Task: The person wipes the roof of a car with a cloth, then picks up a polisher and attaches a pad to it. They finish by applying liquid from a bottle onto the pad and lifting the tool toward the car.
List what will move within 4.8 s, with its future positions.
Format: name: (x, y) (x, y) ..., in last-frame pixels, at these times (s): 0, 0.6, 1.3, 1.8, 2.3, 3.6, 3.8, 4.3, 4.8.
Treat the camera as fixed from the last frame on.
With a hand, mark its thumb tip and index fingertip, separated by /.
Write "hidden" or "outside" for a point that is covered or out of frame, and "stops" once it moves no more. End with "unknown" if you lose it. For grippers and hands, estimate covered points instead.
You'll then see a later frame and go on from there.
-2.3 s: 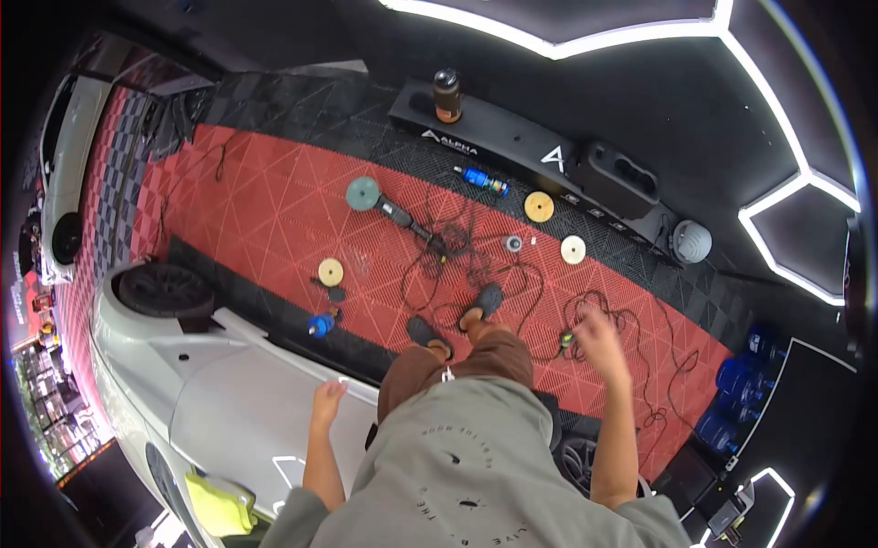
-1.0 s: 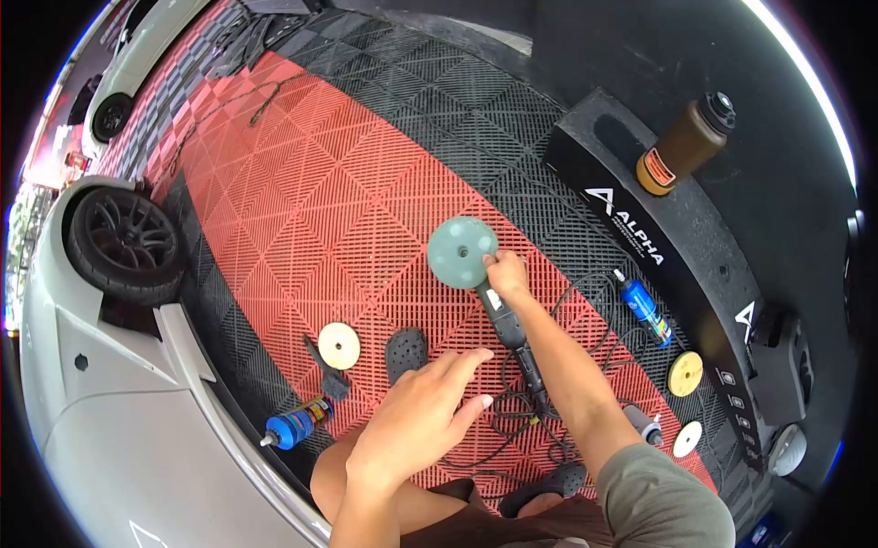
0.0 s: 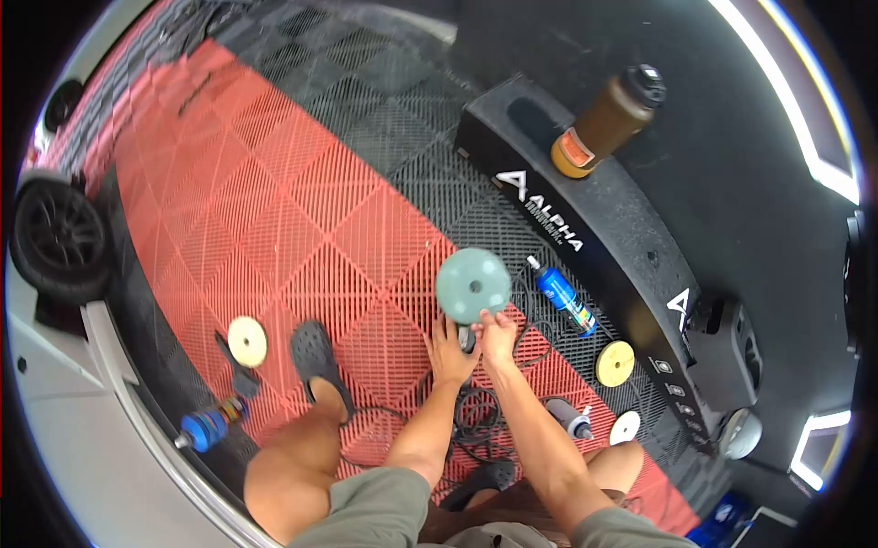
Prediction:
black electric polisher: (466, 337) (473, 339) (462, 335) (468, 339) (466, 339) (475, 362) (493, 369) (563, 407) (601, 452)
green polishing pad: (473, 286) (482, 285) (584, 376) stops
yellow polishing pad: (615, 363) (615, 363) (615, 363) (617, 353) (642, 352) (232, 214) (247, 263) (455, 278) (579, 369)
left hand: (479, 341)/(448, 309) (478, 344)/(453, 310) (481, 342)/(457, 306) (479, 342)/(456, 306) (471, 332)/(446, 302) (178, 236)/(184, 183) (197, 281)/(188, 217) (438, 283)/(415, 221) (589, 409)/(580, 336)
right hand: (483, 305)/(481, 310) (500, 288)/(509, 307) (608, 371)/(608, 382) (596, 350)/(627, 357) (651, 362)/(652, 351) (484, 371)/(474, 346) (509, 377)/(489, 349) (613, 457)/(540, 411) (648, 503)/(615, 439)

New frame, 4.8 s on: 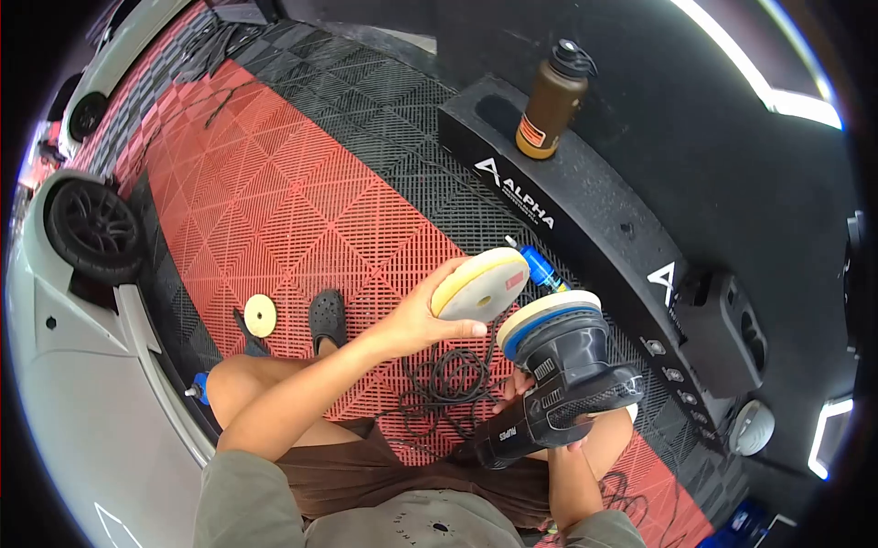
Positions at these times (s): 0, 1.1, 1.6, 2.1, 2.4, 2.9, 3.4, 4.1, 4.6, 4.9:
black electric polisher: (549, 404) (565, 443) (582, 466) (584, 451) (539, 425) (539, 390) (531, 383) (514, 380) stops
yellow polishing pad: (481, 288) (490, 267) (498, 292) (505, 310) (503, 318) (507, 300) (501, 296) (461, 272) (488, 302) (491, 303)
left hand: (486, 320)/(483, 260) (483, 272)/(487, 235) (485, 296)/(494, 256) (484, 287)/(503, 270) (467, 297)/(498, 283) (471, 311)/(497, 278) (471, 312)/(491, 285) (432, 236)/(455, 236) (473, 293)/(491, 291) (479, 295)/(498, 294)
right hand: (577, 446)/(529, 364) (614, 401)/(586, 368) (626, 450)/(605, 397) (600, 442)/(580, 388) (547, 432)/(533, 382) (569, 426)/(544, 371) (564, 409)/(532, 360) (550, 406)/(519, 356) stops

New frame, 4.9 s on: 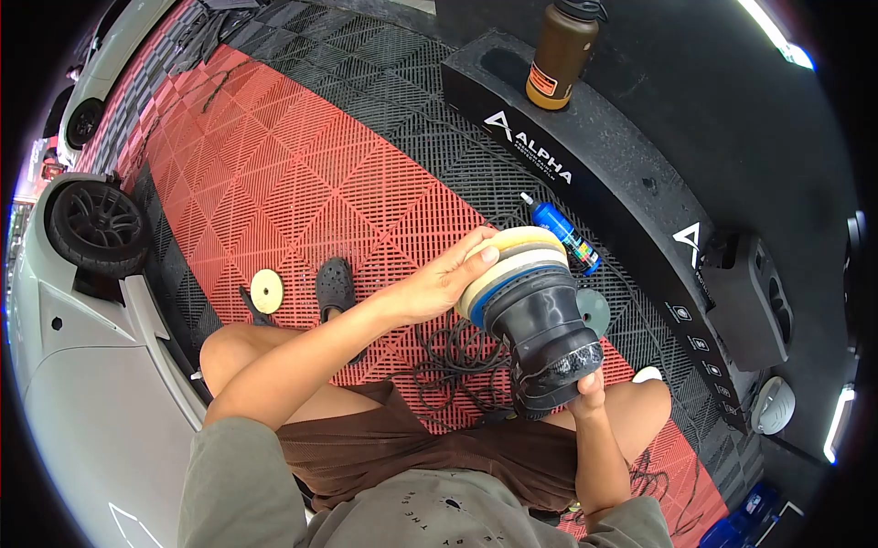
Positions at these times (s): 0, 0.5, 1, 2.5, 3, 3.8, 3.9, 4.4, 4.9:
black electric polisher: (545, 345) (549, 347) (541, 346) (542, 335) (537, 335) (540, 335) (541, 337) (541, 344) (559, 372)
yellow polishing pad: (509, 251) (517, 257) (509, 258) (505, 243) (505, 243) (510, 249) (511, 251) (511, 262) (511, 288)
left hand: (494, 240)/(516, 242) (498, 247)/(516, 246) (500, 240)/(517, 250) (494, 224)/(515, 231) (499, 230)/(517, 230) (505, 239)/(522, 240) (506, 240)/(522, 243) (503, 246)/(523, 254) (446, 173)/(498, 200)
right hand: (586, 377)/(549, 318) (590, 370)/(548, 319) (582, 371)/(541, 323) (581, 358)/(543, 313) (576, 357)/(538, 312) (579, 356)/(541, 314) (580, 356)/(541, 315) (580, 366)/(541, 321) (571, 384)/(556, 335)

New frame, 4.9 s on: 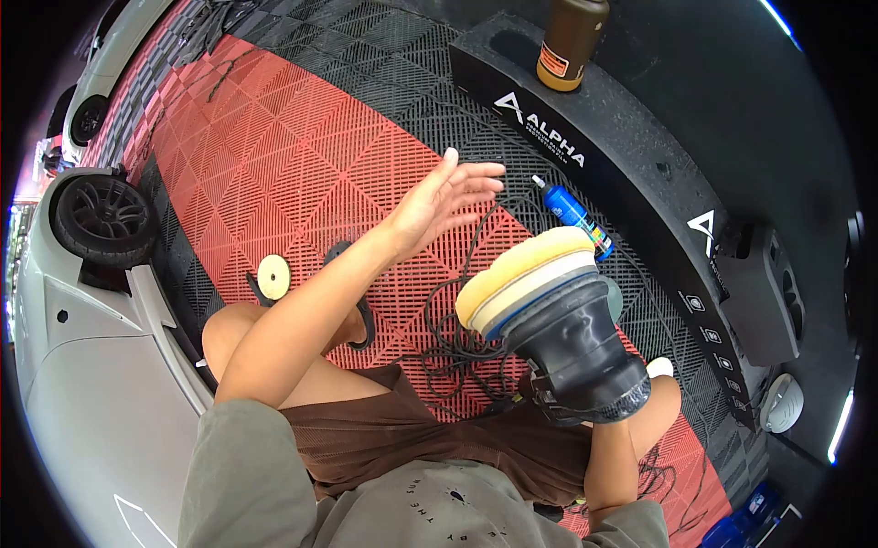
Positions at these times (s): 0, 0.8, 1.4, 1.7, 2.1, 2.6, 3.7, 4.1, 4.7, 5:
black electric polisher: (573, 359) (550, 399) (617, 346) (683, 350) (629, 342) (651, 283) (414, 196) (415, 242) (407, 248) (407, 248)
yellow polishing pad: (524, 269) (521, 266) (715, 209) (735, 274) (623, 248) (761, 196) (414, 101) (373, 168) (360, 171) (360, 171)
left hand: (455, 146)/(509, 176) (534, 182)/(585, 241) (517, 130)/(568, 159) (524, 100)/(561, 130) (492, 128)/(545, 162) (539, 332)/(526, 264) (306, 69)/(288, 48) (304, 34)/(301, 21) (336, 42)/(333, 21) (353, 92)/(355, 72)
right hand: (586, 371)/(570, 319) (637, 387)/(560, 307) (614, 362)/(566, 307) (618, 363)/(559, 311) (592, 352)/(554, 306) (583, 268)/(569, 255) (425, 241)/(454, 223) (428, 284)/(460, 260) (553, 229)/(555, 239) (598, 212)/(575, 228)

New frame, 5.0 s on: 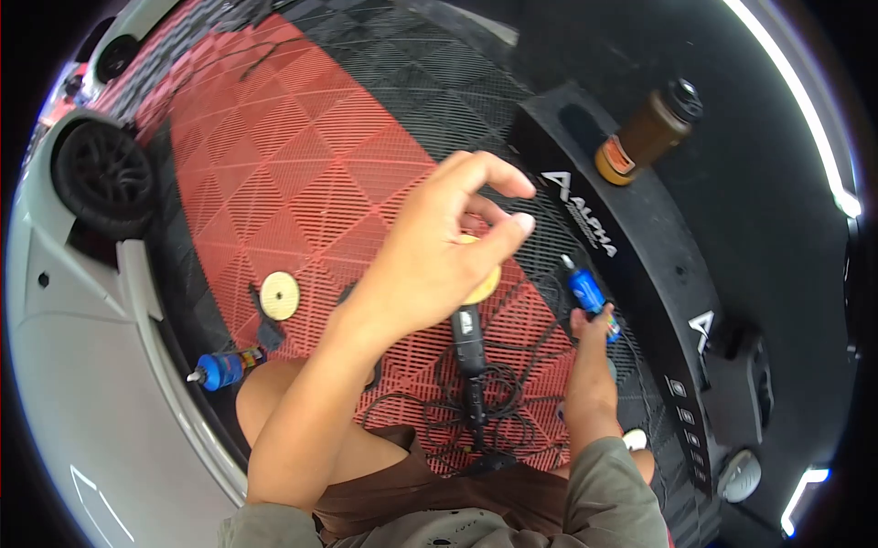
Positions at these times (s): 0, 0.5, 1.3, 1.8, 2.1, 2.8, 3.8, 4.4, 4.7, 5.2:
yellow polishing pad: (480, 278) (480, 278) (462, 272) stops
blue polish bottle: (593, 301) (658, 313) (532, 204) (518, 222) (480, 283) (520, 205) (477, 208) stops
left hand: (525, 219)/(524, 187) (428, 237)/(414, 210) (479, 322)/(442, 296) stops
right hand: (613, 299)/(587, 308) (693, 318)/(670, 281) (565, 184)/(552, 156) (521, 213)/(525, 191) (461, 295)/(474, 266) (547, 194)/(547, 170) (478, 186)/(483, 182) (484, 185)/(484, 185) stops

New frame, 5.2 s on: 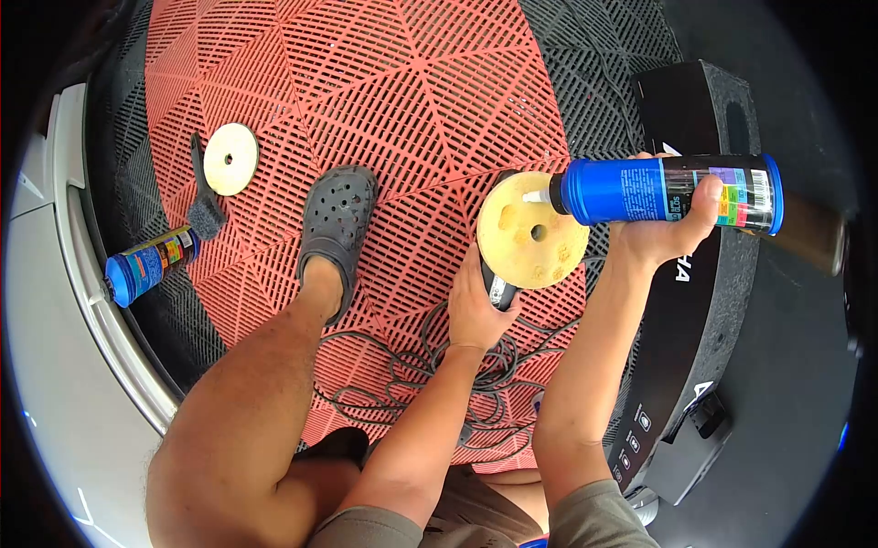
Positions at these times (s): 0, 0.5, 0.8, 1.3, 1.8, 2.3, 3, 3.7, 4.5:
blue polish bottle: (668, 192) (690, 198) (685, 194) (683, 193) (712, 236) (678, 326) (650, 289) (643, 282) (682, 304)
right hand: (715, 178)/(680, 156) (735, 185)/(704, 162) (728, 176)/(704, 161) (728, 176)/(703, 161) (771, 245)/(737, 191) (731, 341)/(719, 284) (705, 291)/(678, 255) (696, 281)/(676, 244) (732, 313)/(718, 269)

